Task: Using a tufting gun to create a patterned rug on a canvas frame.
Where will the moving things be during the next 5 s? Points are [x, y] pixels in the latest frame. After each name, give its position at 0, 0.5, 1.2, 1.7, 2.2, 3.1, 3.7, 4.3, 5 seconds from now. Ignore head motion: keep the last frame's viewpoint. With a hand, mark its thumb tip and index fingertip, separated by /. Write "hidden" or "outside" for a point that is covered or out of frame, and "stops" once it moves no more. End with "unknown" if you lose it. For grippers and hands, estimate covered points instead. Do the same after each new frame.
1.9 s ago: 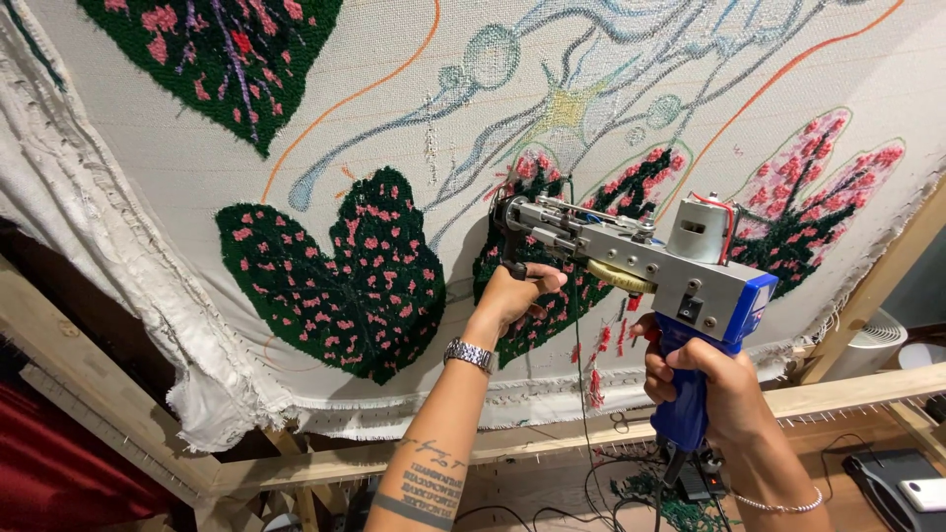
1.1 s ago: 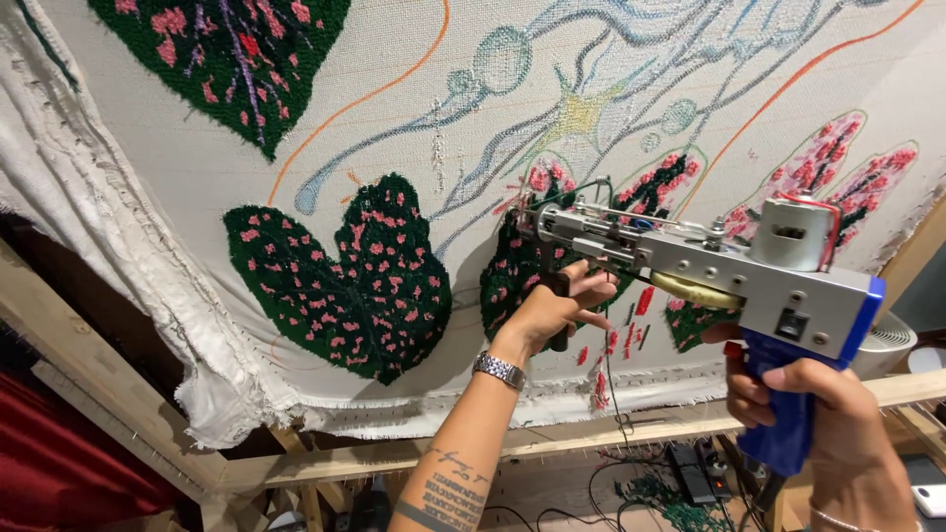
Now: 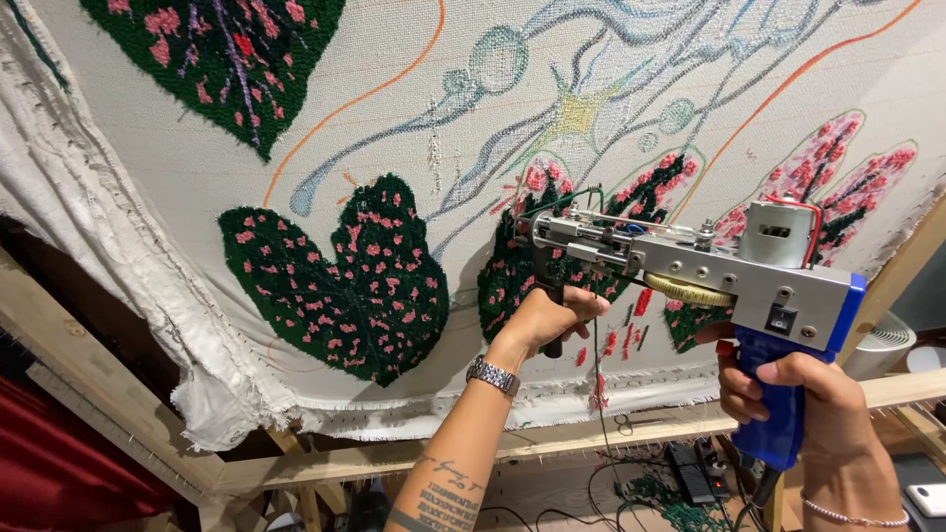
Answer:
silver and blue tufting gun: [724, 278] [691, 272] [675, 276] [712, 280] [774, 285] [721, 282] [669, 281] [669, 286] [718, 283]
left hand: [604, 308]/[601, 309] [589, 283]/[593, 286] [577, 272]/[574, 261] [589, 277]/[584, 256] [622, 282]/[632, 284] [601, 310]/[598, 314] [578, 273]/[579, 274] [571, 270]/[566, 264] [587, 278]/[591, 258]
right hand: [774, 370]/[734, 354] [728, 361]/[675, 333] [699, 360]/[659, 331] [750, 369]/[703, 349] [837, 392]/[753, 348] [767, 372]/[721, 354] [688, 367]/[649, 333] [687, 366]/[657, 343] [760, 372]/[717, 347]

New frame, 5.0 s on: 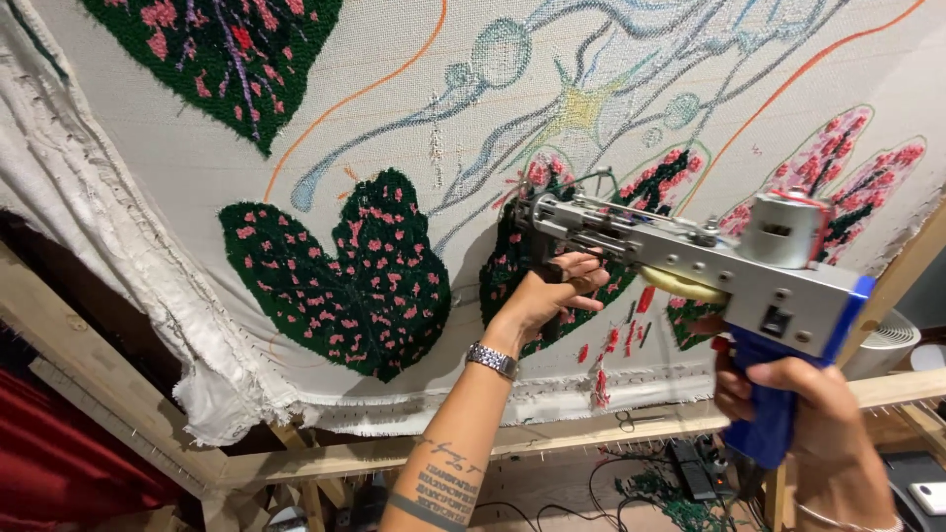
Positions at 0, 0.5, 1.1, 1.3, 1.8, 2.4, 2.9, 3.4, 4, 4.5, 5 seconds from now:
silver and blue tufting gun: [724, 281] [784, 286] [801, 293] [794, 292] [784, 298] [749, 296] [752, 292] [785, 302] [793, 310] stops
dark green yarn strand: [616, 369] [616, 369] [616, 369] [616, 369] [616, 369] [616, 369] [616, 369] [616, 369] [703, 390] [706, 391] [696, 386]
left hand: [590, 275]/[595, 255] [626, 299]/[647, 280] [502, 226]/[496, 226] [511, 248]/[506, 245] [549, 261]/[546, 245] [607, 307]/[619, 292] [615, 302]/[619, 301] [580, 292]/[557, 265] [555, 246]/[549, 231] [545, 254]/[542, 250] [523, 252]/[529, 252]
right hand: [766, 372]/[723, 346] [849, 404]/[771, 355] [858, 407]/[770, 352] [850, 408]/[766, 363] [844, 408]/[754, 363] [778, 373]/[738, 365] [791, 368]/[733, 351] [834, 388]/[762, 354] [841, 398]/[789, 369] [850, 409]/[789, 363] [851, 408]/[783, 360]

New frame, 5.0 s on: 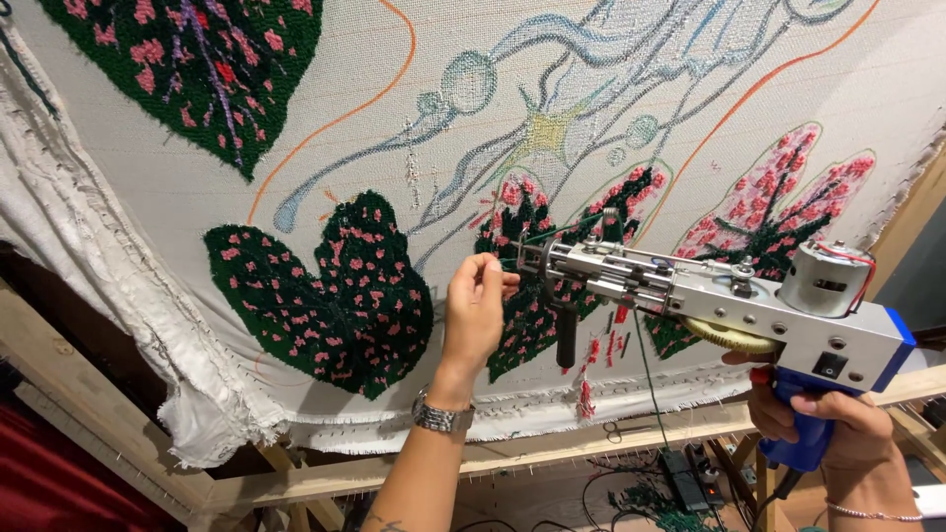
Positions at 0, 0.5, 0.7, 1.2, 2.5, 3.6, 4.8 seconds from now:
silver and blue tufting gun: [757, 318] [767, 305] [751, 298] [771, 273] [611, 295] [640, 276] [773, 318]
dark green yarn strand: [650, 384] [646, 384] [646, 384] [646, 384] [587, 402] [597, 434] [597, 434]
left hand: [499, 264]/[506, 265] [575, 335]/[572, 314] [614, 330]/[613, 309] [587, 299]/[611, 300] [479, 328]/[499, 326] [491, 320]/[500, 312] [600, 334]/[611, 331]
right hand: [811, 406]/[749, 363] [828, 391]/[749, 351] [815, 371]/[763, 353] [646, 331]/[619, 343] outside [692, 344]/[666, 336] [799, 377]/[755, 375]

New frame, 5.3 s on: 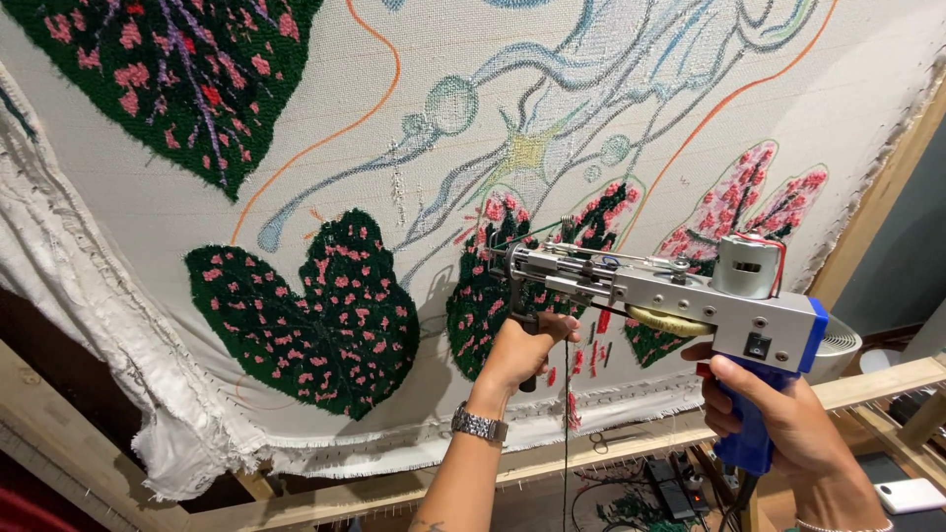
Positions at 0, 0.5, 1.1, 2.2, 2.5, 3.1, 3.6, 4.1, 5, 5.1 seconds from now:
silver and blue tufting gun: [701, 309] [668, 298] [645, 291] [626, 291] [633, 287] [701, 298] [704, 299] [699, 301] [737, 295] [733, 296]
left hand: [567, 324]/[574, 327] [561, 310]/[558, 319] [547, 298]/[547, 303] [535, 282]/[529, 276] [538, 275]/[533, 269] [577, 305]/[584, 295] [567, 316]/[582, 308] [564, 317]/[575, 306] [469, 235]/[461, 226] [467, 231]/[462, 227]
right hand: [721, 363]/[695, 362] [683, 348]/[662, 348] [649, 338]/[651, 344] [621, 334]/[625, 341] [629, 329]/[626, 336] [726, 349]/[701, 355] [721, 355]/[693, 359] [713, 358]/[690, 360] [757, 358]/[719, 346] [755, 359]/[715, 348]

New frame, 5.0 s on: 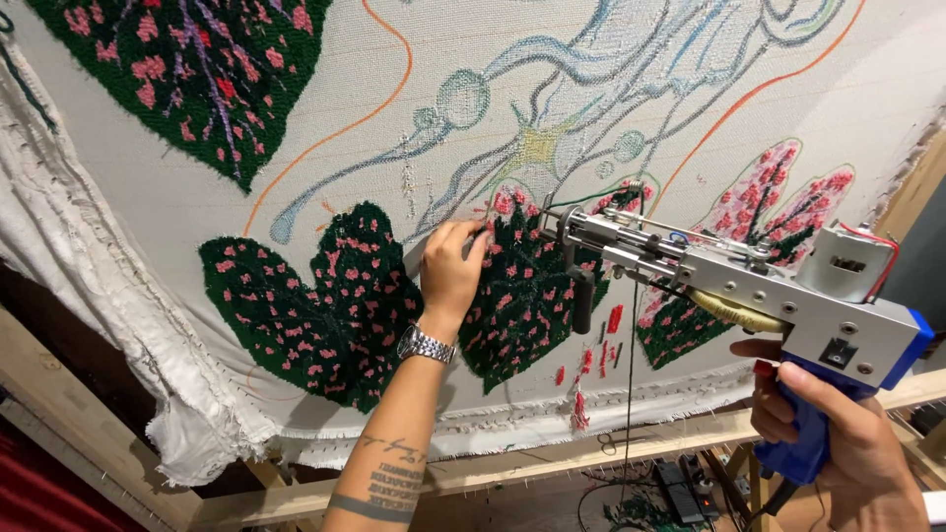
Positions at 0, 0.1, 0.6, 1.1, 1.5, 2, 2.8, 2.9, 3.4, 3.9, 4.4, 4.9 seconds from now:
silver and blue tufting gun: [764, 301] [759, 303] [723, 310] [701, 312] [692, 313] [680, 307] [629, 298] [634, 297] [638, 296] [671, 295] [734, 307] [722, 310]
left hand: [484, 233]/[477, 224] [483, 230]/[478, 225] [465, 258]/[472, 281] [586, 322]/[587, 316] [575, 336]/[580, 338] [567, 338]/[575, 326] [549, 302]/[545, 302] [549, 303]/[546, 304] [550, 294]/[545, 286] [558, 303]/[560, 282] [599, 313]/[612, 307] [591, 319]/[600, 315]
right hand: [784, 368]/[743, 354] [781, 369]/[739, 356] [746, 374]/[711, 366] [723, 369]/[699, 371] [713, 371]/[692, 372] [698, 363]/[677, 366] [625, 349]/[626, 355] [630, 351]/[632, 356] [640, 352]/[642, 359] [684, 355]/[681, 356] [761, 371]/[724, 356] [738, 377]/[712, 370]

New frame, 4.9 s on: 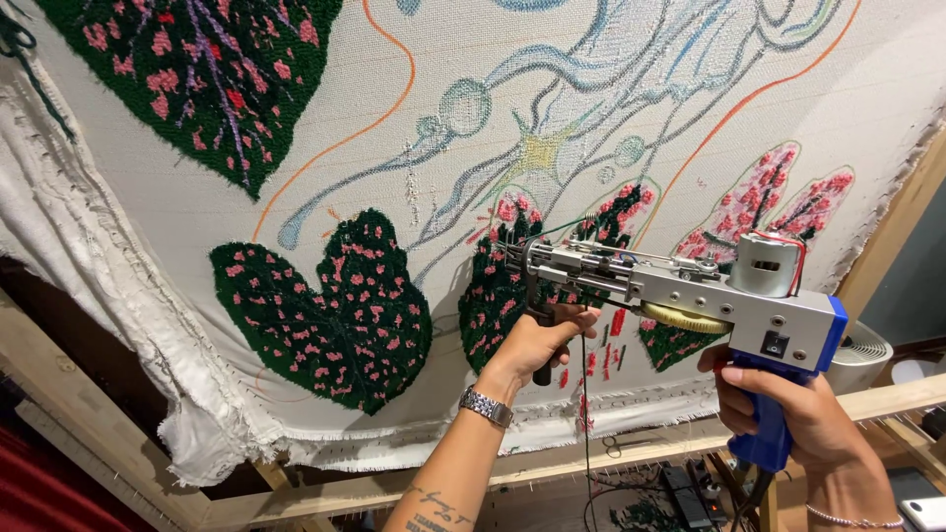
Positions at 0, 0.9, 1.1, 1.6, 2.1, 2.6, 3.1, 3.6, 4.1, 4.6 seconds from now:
silver and blue tufting gun: [715, 307] [689, 310] [681, 307] [665, 304] [629, 300] [640, 295] [685, 301] [730, 309] [737, 305] [748, 304]
left hand: [587, 318]/[597, 314] [578, 330]/[582, 337] [576, 327]/[578, 335] [573, 319]/[568, 323] [551, 301]/[552, 307] [554, 297]/[551, 291] [571, 315]/[575, 289] [595, 317]/[605, 315] [590, 306]/[597, 307] [589, 303]/[593, 304]
right hand: [731, 373]/[706, 367] [706, 375]/[678, 365] [701, 371]/[684, 369] [675, 365]/[654, 356] [631, 358]/[618, 353] [641, 353]/[628, 349] [702, 368]/[678, 358] [759, 385]/[716, 360] [761, 385]/[718, 362] [772, 386]/[724, 365]

